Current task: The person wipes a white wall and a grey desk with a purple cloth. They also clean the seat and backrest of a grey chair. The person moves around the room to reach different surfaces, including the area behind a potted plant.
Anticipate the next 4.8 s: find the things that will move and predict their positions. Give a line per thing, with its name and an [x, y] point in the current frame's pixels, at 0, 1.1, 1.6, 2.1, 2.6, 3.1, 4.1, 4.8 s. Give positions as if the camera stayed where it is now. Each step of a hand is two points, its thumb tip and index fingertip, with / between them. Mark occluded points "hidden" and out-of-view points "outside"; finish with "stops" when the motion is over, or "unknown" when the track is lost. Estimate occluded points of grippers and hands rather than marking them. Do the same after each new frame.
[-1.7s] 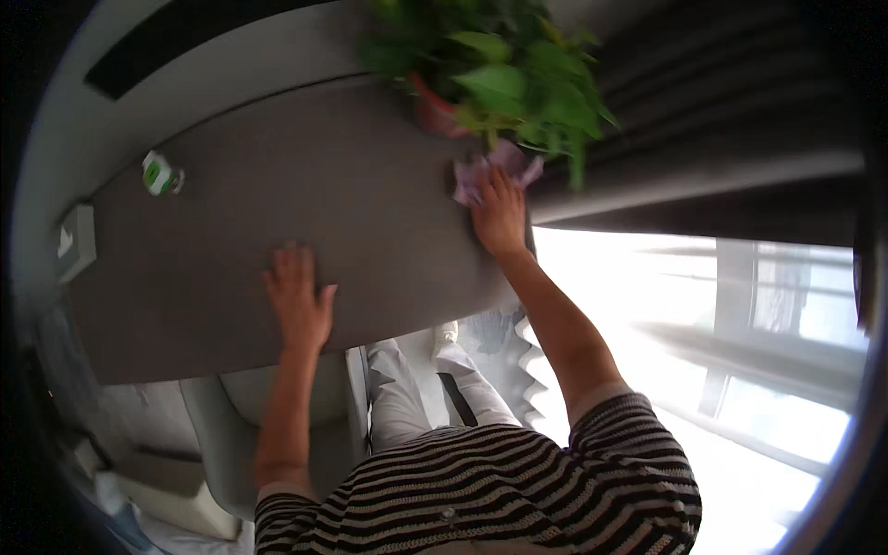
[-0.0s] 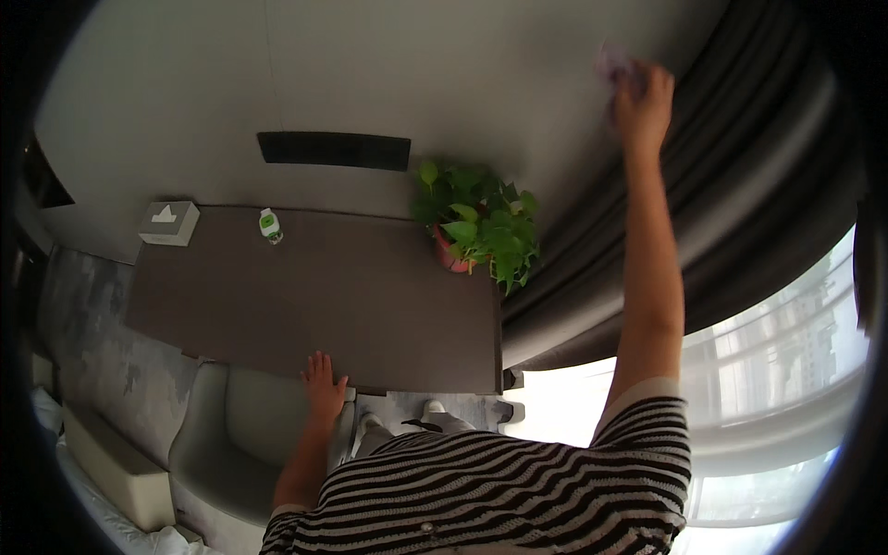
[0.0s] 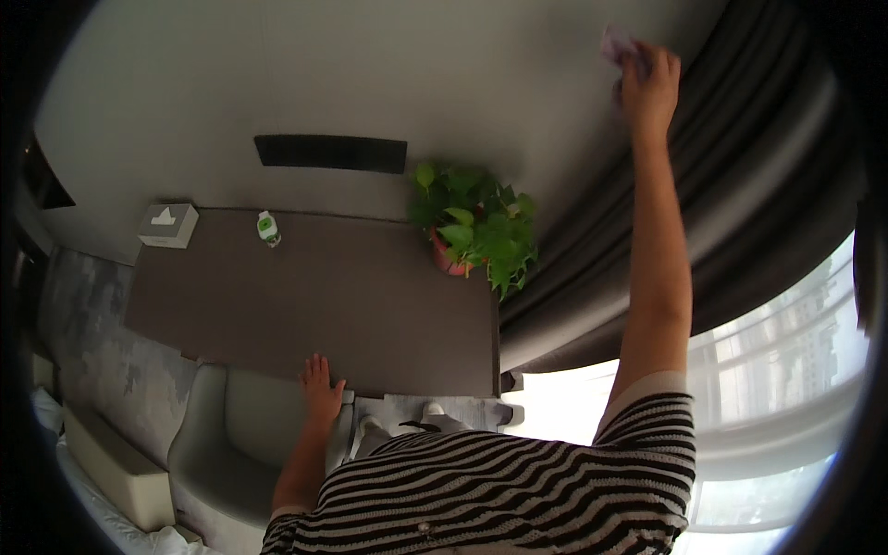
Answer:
purple cloth: [622, 55] outside [600, 27] [428, 57] outside [312, 97] [284, 114] [507, 115]
left hand: [343, 380]/[323, 357] [344, 383]/[314, 362] [374, 373]/[358, 350] [351, 96]/[347, 53] [337, 32]/outside [259, 118]/[248, 86] [234, 149]/[222, 119] [439, 83]/[462, 48]
right hand: [625, 57]/[634, 45] [606, 2]/outside [603, 52]/[603, 44] [433, 78]/[425, 74] outside [326, 114]/[318, 114] [282, 118]/[277, 106] [508, 141]/[492, 123]

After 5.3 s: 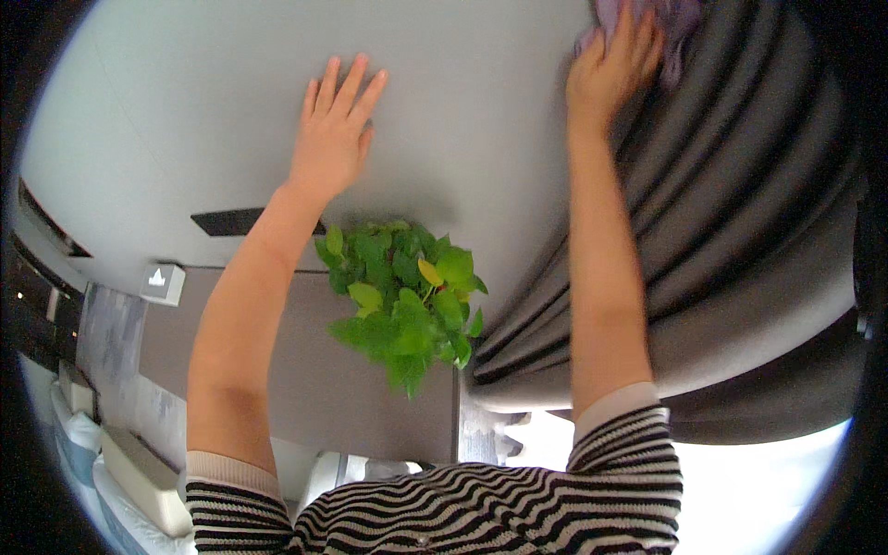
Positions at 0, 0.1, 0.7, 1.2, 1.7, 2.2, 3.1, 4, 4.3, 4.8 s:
purple cloth: [649, 28] [612, 115] [495, 379] [333, 400] [357, 410] [201, 350] [146, 361] [235, 354] [292, 286] [351, 362]
left hand: [364, 125]/[386, 73] [360, 125]/[382, 73] [320, 389]/[307, 360] [345, 455]/[327, 430] [310, 444]/[293, 421] [234, 410]/[212, 398] [209, 376]/[194, 372] [199, 379]/[185, 375] [214, 385]/[195, 375] [331, 451]/[311, 419]
right hand: [596, 45]/[619, 16] [573, 130]/[601, 107] [489, 392]/[500, 369] [343, 435]/[323, 416] [364, 440]/[344, 420] [216, 368]/[203, 356] [159, 380]/[152, 378] [250, 373]/[237, 359] [295, 312]/[289, 293] [355, 393]/[347, 369]

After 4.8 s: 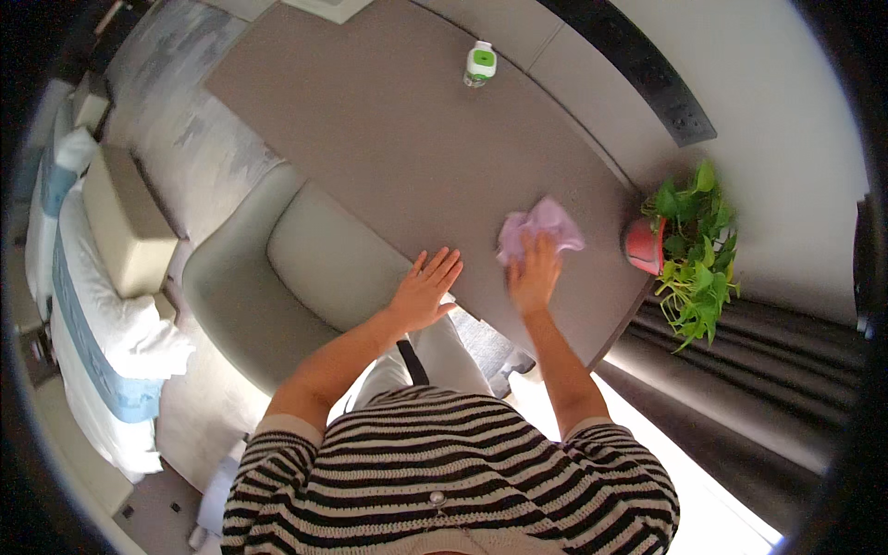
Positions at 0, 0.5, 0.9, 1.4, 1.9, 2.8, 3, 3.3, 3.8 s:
purple cloth: [538, 229] [569, 324] [457, 229] [469, 259] [551, 313] [282, 367] [261, 342] [219, 281] [299, 185]
left hand: [451, 305]/[459, 261] [379, 335]/[374, 304] [357, 363]/[335, 343] [462, 343]/[451, 318] [493, 345]/[486, 318] [278, 431]/[269, 418] [266, 423]/[258, 409] [242, 404]/[236, 390] [191, 327]/[190, 313]
right hand: [515, 259]/[530, 233] [542, 341]/[560, 319] [458, 267]/[450, 239] [479, 293]/[462, 274] [541, 350]/[538, 325] [302, 379]/[277, 371] [276, 351]/[252, 340] [228, 293]/[211, 278] [283, 197]/[288, 184]

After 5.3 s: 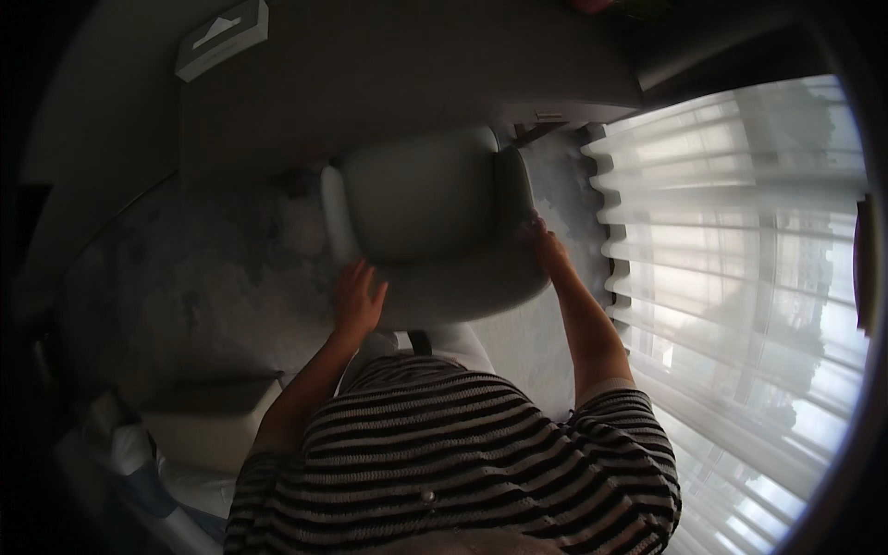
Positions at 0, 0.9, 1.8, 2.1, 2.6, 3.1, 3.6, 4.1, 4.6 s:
purple cloth: [534, 226] [534, 208] [404, 277] [346, 289] [345, 181] [351, 241] [387, 292] [486, 291] [526, 204]
left hand: [384, 286]/[371, 269] [370, 305]/[364, 294] [356, 302]/[347, 280] [330, 318]/[326, 303] [379, 326]/[371, 297] [322, 300]/[326, 285] [353, 265]/[359, 255] [388, 289]/[385, 285] [374, 293]/[369, 288]
right hand: [528, 238]/[538, 218] [530, 197]/[514, 203] [417, 293]/[401, 283] [355, 305]/[346, 295] [340, 205]/[343, 190] [365, 263]/[362, 256] [401, 315]/[393, 306] [501, 292]/[494, 285] [518, 211]/[526, 199]

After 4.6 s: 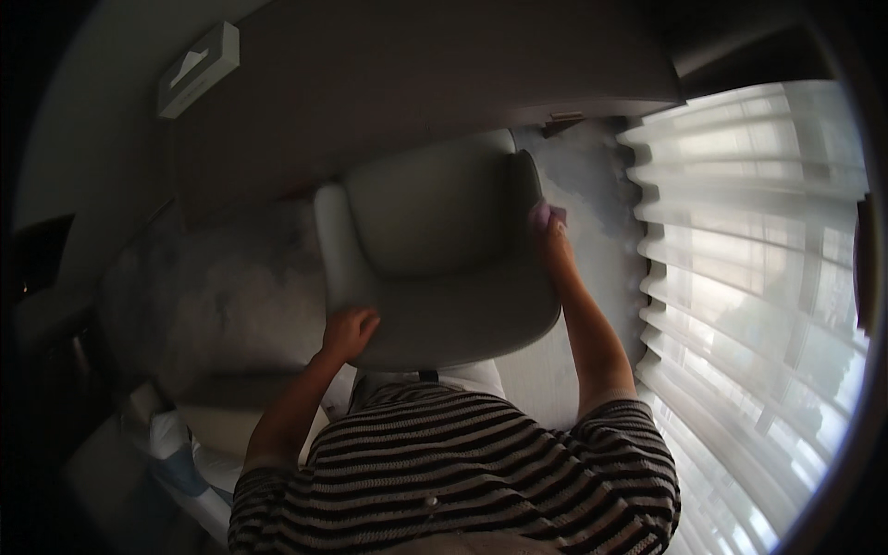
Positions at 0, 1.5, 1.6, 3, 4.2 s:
purple cloth: [547, 216] [423, 216] [408, 203] [160, 17] hidden
left hand: [377, 320]/[374, 313] [263, 295]/[262, 281] [261, 294]/[260, 279] [161, 226]/[165, 215] unknown
right hand: [536, 225]/[546, 210] [420, 209]/[441, 196] [408, 194]/[428, 183] [152, 19]/[162, 6] unknown

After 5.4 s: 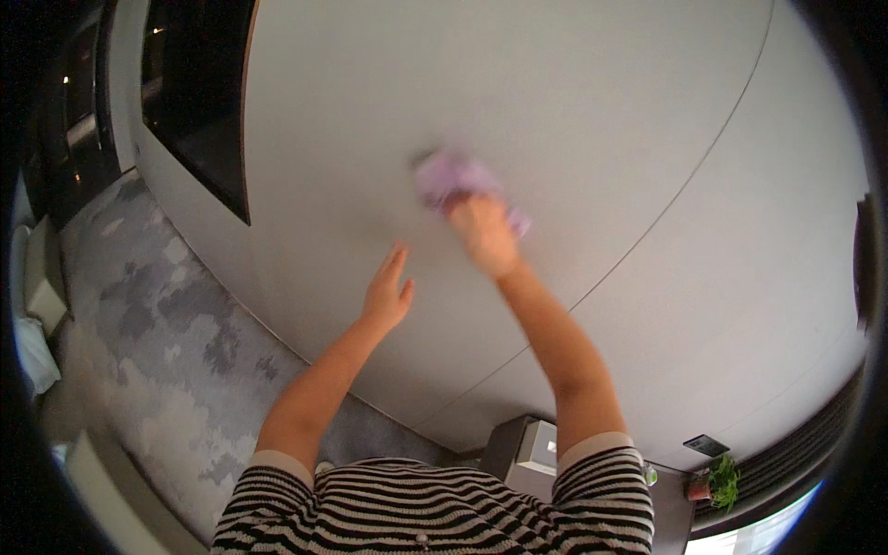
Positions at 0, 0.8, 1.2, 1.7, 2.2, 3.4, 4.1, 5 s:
purple cloth: [465, 185] [727, 77] [384, 83] outside [325, 201] [333, 25] outside [412, 119]
left hand: [412, 285]/[408, 248] [395, 286]/[398, 253] [337, 220]/[334, 186] [313, 208]/[312, 171] [277, 197]/[261, 166] [302, 212]/[304, 176] [282, 201]/[282, 165] [315, 145]/[313, 108]
right hand: [476, 229]/[473, 220] [710, 77]/[724, 62] [398, 121]/[383, 100] [485, 29]/[469, 7] [321, 220]/[319, 215] [347, 46]/[328, 31] outside [402, 159]/[397, 137]

